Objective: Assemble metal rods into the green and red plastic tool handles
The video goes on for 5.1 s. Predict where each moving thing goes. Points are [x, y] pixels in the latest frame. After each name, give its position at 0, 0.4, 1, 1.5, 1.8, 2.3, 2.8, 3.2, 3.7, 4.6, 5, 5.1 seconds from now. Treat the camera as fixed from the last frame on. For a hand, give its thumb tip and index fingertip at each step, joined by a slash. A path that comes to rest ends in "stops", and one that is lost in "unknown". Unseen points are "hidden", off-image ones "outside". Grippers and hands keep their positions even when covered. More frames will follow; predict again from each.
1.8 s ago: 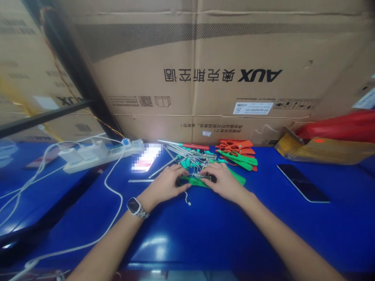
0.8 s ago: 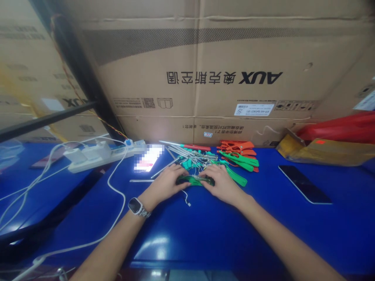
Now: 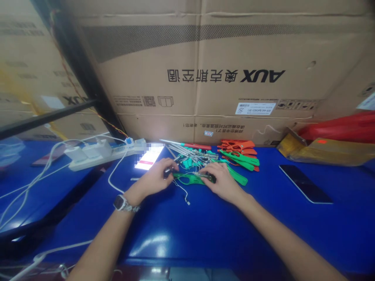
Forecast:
metal rod with white wire: [151, 177] [151, 178] [153, 180] [152, 182] [152, 183] [151, 183] [151, 183] [151, 183] [149, 183] [147, 185] stops
left hand: [173, 176]/[179, 173] [167, 184]/[175, 178] [176, 177]/[184, 173] [176, 176]/[184, 171] [176, 175]/[184, 171] [185, 180]/[187, 171] [192, 181]/[192, 178] [192, 181]/[191, 180] [190, 179]/[190, 180] [187, 184]/[187, 186] stops
right hand: [201, 178]/[199, 176] [200, 178]/[198, 176] [204, 181]/[201, 179] [199, 186]/[199, 180] [197, 185]/[198, 183] [197, 182]/[197, 182] [196, 181]/[196, 182] [199, 181]/[193, 178] [199, 177]/[201, 176] [196, 190]/[194, 183] [196, 191]/[189, 186] [196, 192]/[189, 189]

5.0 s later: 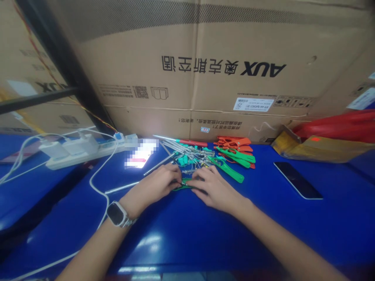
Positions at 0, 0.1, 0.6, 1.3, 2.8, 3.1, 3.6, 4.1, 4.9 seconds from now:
left hand: [180, 183]/[182, 186] [180, 184]/[181, 186] [178, 184]/[180, 187] [177, 169]/[177, 173] [181, 170]/[180, 175] [182, 171]/[180, 176] [182, 171]/[180, 176] [179, 169]/[178, 174] [184, 171]/[186, 170]
right hand: [193, 190]/[185, 184] [193, 191]/[185, 188] [192, 193]/[186, 190] [194, 175]/[190, 176] [198, 155]/[197, 157] [203, 161]/[199, 163] [198, 159]/[197, 160] [207, 155]/[206, 159] [190, 177]/[189, 176]

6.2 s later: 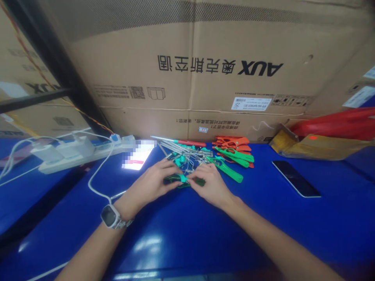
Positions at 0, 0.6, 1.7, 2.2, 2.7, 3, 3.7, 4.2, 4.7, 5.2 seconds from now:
green plastic handle shell: [186, 183] [185, 182] [185, 181] [186, 181] [186, 180] [185, 181] [185, 183] [186, 183] [187, 184] [177, 184]

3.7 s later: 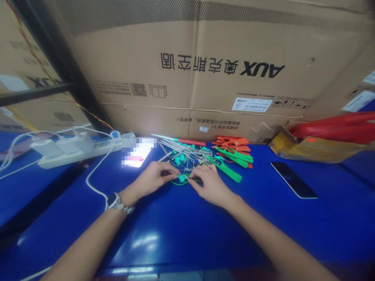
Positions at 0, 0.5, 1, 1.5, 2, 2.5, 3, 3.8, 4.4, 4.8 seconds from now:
left hand: [177, 176]/[180, 176] [177, 177]/[182, 177] [179, 177]/[181, 175] [175, 179]/[178, 176] [176, 177]/[177, 181] [173, 181]/[174, 178] [175, 176]/[175, 180] [173, 177]/[174, 182] [175, 182]/[174, 186] [174, 182]/[175, 186]
right hand: [189, 181]/[190, 182] [191, 182]/[191, 183] [191, 182]/[189, 178] [182, 177]/[180, 177] [182, 179]/[181, 179] [182, 179]/[183, 178] [183, 179]/[183, 178] [183, 179]/[184, 178] [184, 181]/[184, 181] [183, 183]/[183, 181]

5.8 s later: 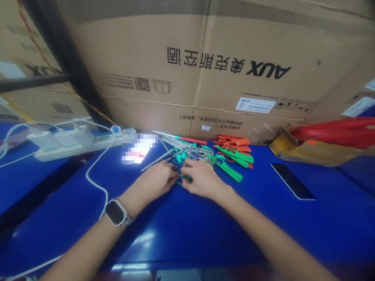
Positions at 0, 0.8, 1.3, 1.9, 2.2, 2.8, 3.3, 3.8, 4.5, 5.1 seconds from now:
metal rod with white wire: hidden [138, 204] [141, 209] [143, 206] [146, 202] [155, 200] [157, 199] [152, 207] [149, 207] [154, 207]
left hand: [175, 178]/[177, 183] [175, 178]/[179, 178] [169, 180]/[175, 180] [166, 175]/[170, 177] [166, 174]/[169, 177] [166, 173]/[170, 175] [167, 171]/[170, 174] [178, 176]/[181, 176] [177, 176]/[177, 179] [175, 172]/[176, 176]

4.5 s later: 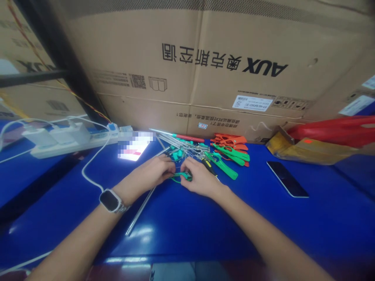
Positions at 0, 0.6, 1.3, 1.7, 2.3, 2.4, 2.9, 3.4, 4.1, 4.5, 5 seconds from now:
metal rod with white wire: [144, 204] [149, 204] [149, 207] [150, 207] [150, 207] [151, 207] [145, 207] [147, 208] [150, 210] [151, 208] [148, 205]

